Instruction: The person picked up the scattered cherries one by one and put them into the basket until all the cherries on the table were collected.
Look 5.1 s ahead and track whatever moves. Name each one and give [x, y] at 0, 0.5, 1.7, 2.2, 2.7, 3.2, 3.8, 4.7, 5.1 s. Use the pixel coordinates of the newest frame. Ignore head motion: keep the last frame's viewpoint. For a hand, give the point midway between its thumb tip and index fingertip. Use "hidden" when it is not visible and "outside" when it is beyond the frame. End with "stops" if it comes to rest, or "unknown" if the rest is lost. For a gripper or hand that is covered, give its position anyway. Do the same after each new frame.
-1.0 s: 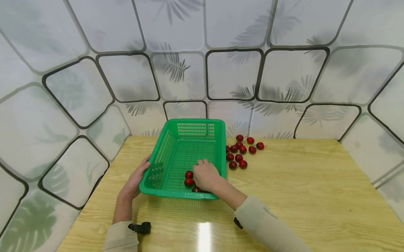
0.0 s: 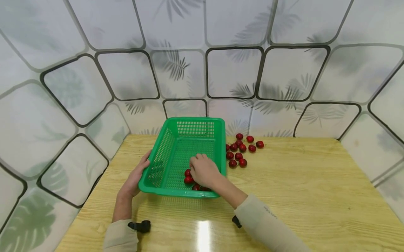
red cherry: [259, 144] [259, 144] [259, 144] [261, 146] [260, 147] [265, 145] [247, 131] [208, 150] hidden
right hand: [192, 168] [204, 151] [271, 144] [265, 147] [266, 152] [270, 153] [254, 139] [217, 150] [213, 157]

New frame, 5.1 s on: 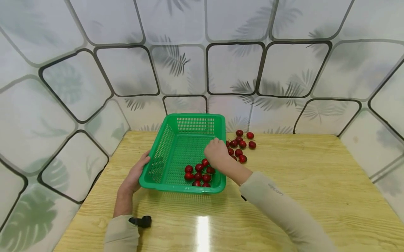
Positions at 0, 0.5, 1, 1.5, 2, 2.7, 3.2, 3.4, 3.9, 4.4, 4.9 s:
red cherry: [239, 153] [239, 153] [239, 153] [239, 153] [239, 153] [239, 153] [237, 152] hidden hidden hidden [253, 155]
red cherry: [243, 159] [243, 159] [243, 159] [243, 159] [243, 159] hidden hidden hidden hidden hidden [260, 163]
right hand: [213, 154] [212, 157] [211, 163] [220, 135] [246, 143] [238, 160] [239, 162] [239, 161] [238, 163] [246, 157] [257, 152]

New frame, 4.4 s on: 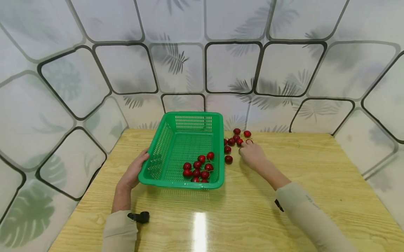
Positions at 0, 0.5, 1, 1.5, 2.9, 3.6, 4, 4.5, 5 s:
red cherry: hidden [250, 153] [245, 143] [231, 135] [189, 178] stops
right hand: [243, 155] [254, 150] [251, 143] [238, 135] [190, 170] [194, 170] [194, 170] [190, 166] [208, 145]

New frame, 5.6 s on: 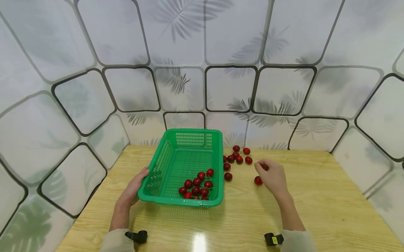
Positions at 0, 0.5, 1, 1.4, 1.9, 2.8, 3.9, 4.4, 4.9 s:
red cherry: [258, 181] [258, 181] [258, 181] [258, 181] [258, 181] [256, 178] [251, 167] [238, 158] [194, 173]
right hand: [254, 165] [270, 172] [273, 178] [273, 181] [261, 190] [264, 188] [259, 173] [243, 164] [203, 177]

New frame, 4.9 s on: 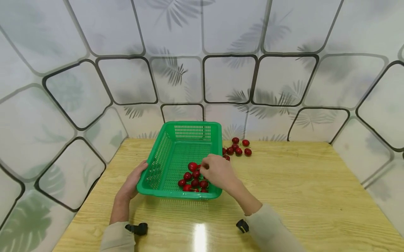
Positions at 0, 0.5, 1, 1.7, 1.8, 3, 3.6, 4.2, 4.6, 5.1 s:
red cherry: [193, 167] [176, 187] stops
right hand: [202, 170] [187, 182] [185, 188] [187, 183] [187, 183] [197, 152] [236, 158] [232, 163] stops

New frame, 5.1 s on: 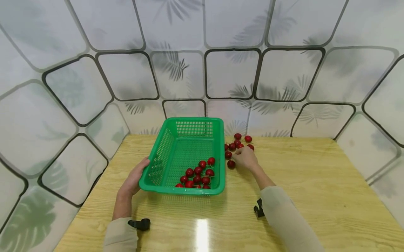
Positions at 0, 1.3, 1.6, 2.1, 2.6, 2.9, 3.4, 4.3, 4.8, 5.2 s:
dark red cherry: [231, 165] [226, 144] [212, 149] [201, 160] [196, 163] stops
right hand: [236, 158] [234, 140] [218, 144] [203, 156] [199, 159] [199, 161] [199, 163] [199, 156] [199, 147] [215, 139]

